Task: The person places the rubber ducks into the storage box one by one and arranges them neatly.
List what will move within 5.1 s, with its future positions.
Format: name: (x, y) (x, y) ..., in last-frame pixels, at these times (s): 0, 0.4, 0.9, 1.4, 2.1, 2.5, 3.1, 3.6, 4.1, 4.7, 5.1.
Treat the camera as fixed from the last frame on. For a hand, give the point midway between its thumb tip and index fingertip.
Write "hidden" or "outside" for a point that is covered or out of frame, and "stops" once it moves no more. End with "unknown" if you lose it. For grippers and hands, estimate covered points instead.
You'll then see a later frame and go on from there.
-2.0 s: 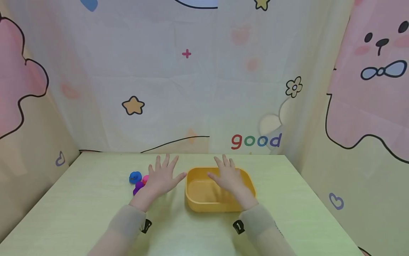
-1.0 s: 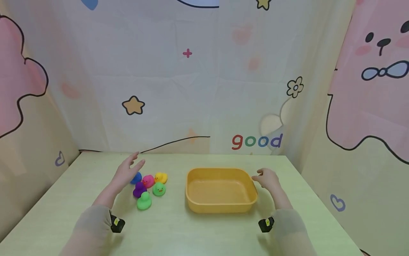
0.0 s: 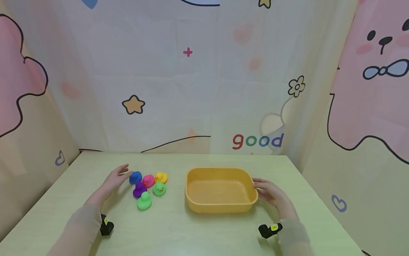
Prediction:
orange plastic storage box: (221, 190) (215, 189) (211, 188) stops
blue rubber duck: (135, 178) (135, 178) (135, 177) (137, 177) (134, 170) (139, 165) (166, 157) (196, 160) (220, 169) (229, 177) (230, 182)
left hand: (138, 165) (139, 171) (142, 173) (144, 173) (141, 167) (146, 162) (172, 155) (199, 158) (222, 166) (231, 175) (233, 179)

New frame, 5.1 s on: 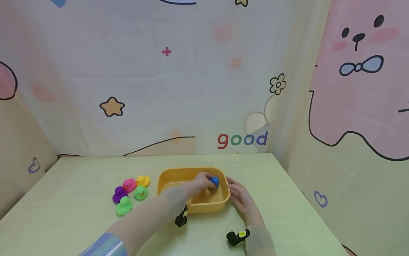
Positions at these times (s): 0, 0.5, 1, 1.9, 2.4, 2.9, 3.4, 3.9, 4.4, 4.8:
purple rubber duck: (120, 194) (120, 194) (120, 194) (120, 194) (119, 194) (119, 194) (113, 191) (111, 186) (112, 187) (114, 188)
left hand: (218, 180) (216, 182) (197, 176) (138, 176) (131, 184) (129, 187) (123, 184) (119, 178) (121, 180) (122, 183)

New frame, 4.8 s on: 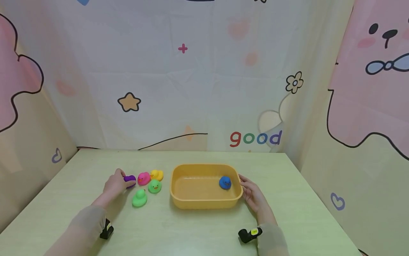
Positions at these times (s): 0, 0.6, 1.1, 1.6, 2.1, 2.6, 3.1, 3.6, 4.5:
purple rubber duck: (130, 181) (129, 182) (129, 182) (129, 182) (129, 180) (129, 168) (139, 163) (162, 158) (207, 169)
left hand: (136, 177) (133, 169) (136, 178) (136, 179) (138, 176) (137, 165) (148, 159) (169, 155) (210, 166)

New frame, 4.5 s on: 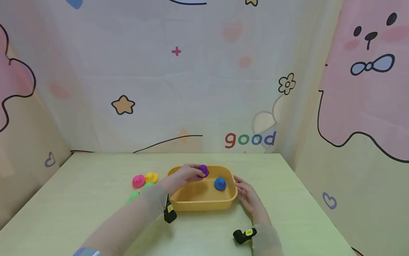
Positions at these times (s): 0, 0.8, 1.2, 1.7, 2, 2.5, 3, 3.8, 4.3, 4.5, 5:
purple rubber duck: (203, 171) (208, 178) (207, 182) stops
pink rubber duck: (139, 181) (139, 181) (139, 181) (139, 181) (139, 181) (139, 181) (139, 181) (139, 180) (139, 179) (137, 176) (134, 170)
left hand: (206, 168) (213, 176) (212, 179) (209, 178) (200, 171) (166, 158) (148, 166) (146, 177) (147, 176) (145, 173) (143, 168)

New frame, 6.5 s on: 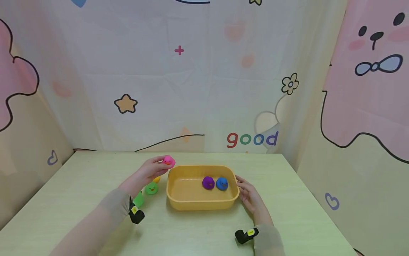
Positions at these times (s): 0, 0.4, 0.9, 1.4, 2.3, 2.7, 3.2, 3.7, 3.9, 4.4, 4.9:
pink rubber duck: (169, 161) (186, 166) (193, 177) (194, 180) stops
yellow rubber duck: (157, 179) (157, 179) (157, 179) (157, 179) (157, 179) (157, 179) (157, 179) (153, 176) (153, 176) (149, 174) (142, 168)
left hand: (175, 159) (190, 164) (197, 174) (199, 178) (189, 170) (168, 162) (157, 169) (159, 174) (160, 174) (157, 173) (150, 167)

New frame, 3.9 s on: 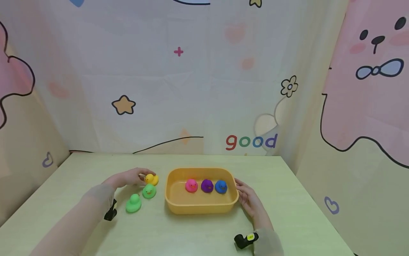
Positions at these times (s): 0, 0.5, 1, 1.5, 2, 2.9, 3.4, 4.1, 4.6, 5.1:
yellow rubber duck: (151, 180) (147, 178) (140, 171) (135, 172) (139, 170) (177, 167) (202, 174) (222, 190) (224, 196) (225, 199)
left hand: (158, 177) (155, 175) (148, 169) (143, 169) (147, 167) (180, 163) (204, 171) (223, 185) (225, 192) (221, 194)

